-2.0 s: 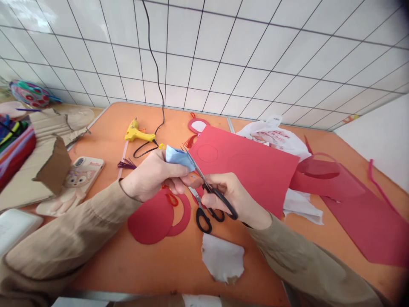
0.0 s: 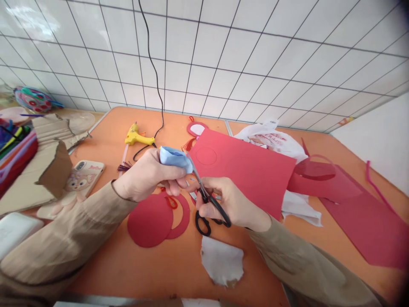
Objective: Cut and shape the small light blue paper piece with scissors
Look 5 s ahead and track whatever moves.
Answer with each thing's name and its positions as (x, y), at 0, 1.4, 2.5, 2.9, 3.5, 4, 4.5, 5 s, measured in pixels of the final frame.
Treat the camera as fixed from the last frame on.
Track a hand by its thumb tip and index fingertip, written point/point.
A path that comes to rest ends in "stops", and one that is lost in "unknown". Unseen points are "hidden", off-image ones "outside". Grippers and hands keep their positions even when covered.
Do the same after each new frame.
small light blue paper piece: (174, 159) (189, 176) (199, 171) (197, 171) (197, 171) (197, 172) (201, 168) (198, 172)
black-handled scissors: (203, 189) (217, 175) (222, 169) (220, 169) (217, 170) (217, 171) (221, 166) (219, 170)
left hand: (190, 175)/(185, 178) (204, 191)/(199, 193) (208, 181)/(200, 188) (209, 186)/(198, 188) (207, 188)/(195, 191) (209, 192)/(197, 191) (207, 178)/(200, 184) (216, 189)/(204, 185)
right hand: (193, 214)/(188, 196) (203, 191)/(196, 164) (201, 184)/(201, 165) (200, 184)/(199, 165) (203, 188)/(199, 165) (206, 185)/(201, 169) (206, 182)/(201, 163) (205, 184)/(198, 165)

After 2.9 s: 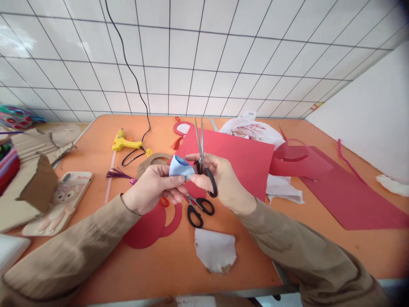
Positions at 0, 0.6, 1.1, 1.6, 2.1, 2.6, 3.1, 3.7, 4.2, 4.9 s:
small light blue paper piece: (181, 167) (180, 167) (181, 168) (184, 163) (181, 167) (180, 167) (160, 150) (160, 150) (166, 153) (167, 154)
black-handled scissors: (201, 162) (199, 164) (199, 164) (202, 159) (201, 163) (200, 163) (192, 173) (183, 182) stops
left hand: (192, 179)/(184, 183) (191, 181)/(181, 186) (193, 185)/(183, 186) (188, 171)/(186, 179) (197, 181)/(189, 179) (195, 181)/(185, 181) (173, 160)/(168, 161) (171, 160)/(168, 160) (176, 164)/(171, 165) (178, 165)/(173, 166)
right hand: (184, 179)/(183, 162) (186, 182)/(183, 162) (190, 179)/(185, 165) (190, 176)/(185, 160) (189, 178)/(182, 162) (186, 177)/(182, 162) (189, 183)/(171, 177) (180, 194)/(165, 194) (179, 193)/(172, 193) (180, 189)/(174, 192)

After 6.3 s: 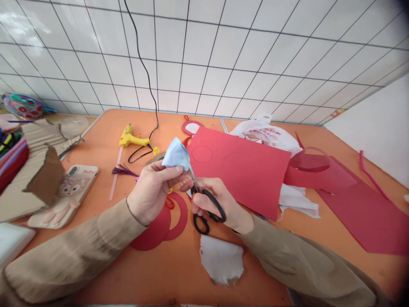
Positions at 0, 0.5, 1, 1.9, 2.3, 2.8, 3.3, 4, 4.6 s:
black-handled scissors: (196, 185) (196, 184) (197, 184) (204, 185) stops
right hand: (190, 196)/(186, 195) (191, 195)/(187, 195) (188, 196)/(191, 197) (196, 201)/(201, 202) stops

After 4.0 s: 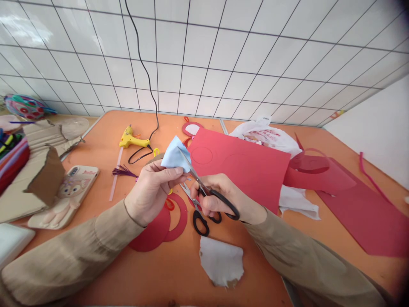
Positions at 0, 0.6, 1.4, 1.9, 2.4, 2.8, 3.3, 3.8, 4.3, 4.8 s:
right hand: (197, 203)/(198, 200) (195, 204)/(199, 202) (196, 203)/(201, 202) (194, 206)/(199, 201) (196, 206)/(199, 202) (197, 205)/(203, 203) (198, 207)/(203, 203) stops

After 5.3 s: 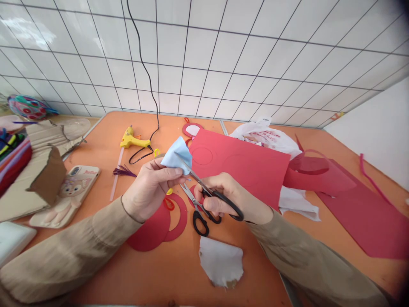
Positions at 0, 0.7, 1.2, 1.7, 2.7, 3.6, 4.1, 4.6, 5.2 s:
left hand: (188, 171)/(183, 166) (190, 166)/(186, 169) (189, 176)/(185, 177) (188, 176)/(187, 175) (188, 174)/(186, 173) (189, 177)/(185, 177) stops
right hand: (196, 204)/(204, 203) (195, 208)/(204, 205) (193, 211)/(204, 206) (193, 212)/(204, 206) (200, 213)/(202, 206) (196, 211)/(204, 207) stops

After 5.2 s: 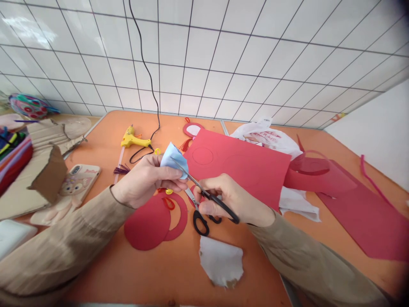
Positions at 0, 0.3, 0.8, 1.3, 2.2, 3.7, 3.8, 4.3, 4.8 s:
small light blue paper piece: (174, 159) (174, 159) (173, 158) (173, 160) (174, 160) (168, 165) (171, 168) (177, 173) (180, 177)
black-handled scissors: (202, 189) (202, 189) (203, 188) (204, 186) (205, 188) (224, 169) (223, 170) stops
left hand: (188, 174)/(185, 177) (188, 175)/(185, 176) (187, 173)/(185, 173) (187, 173)/(186, 174) (190, 174)/(185, 175) (189, 173)/(190, 164) (192, 176)/(193, 168) (199, 181)/(195, 170) (204, 185)/(199, 182)
right hand: (194, 211)/(202, 206) (193, 210)/(203, 205) (192, 209)/(204, 205) (193, 213)/(206, 202) (195, 216)/(207, 205) (195, 187)/(199, 168) (194, 185)/(200, 164) (192, 187)/(197, 161) (197, 184)/(196, 162)

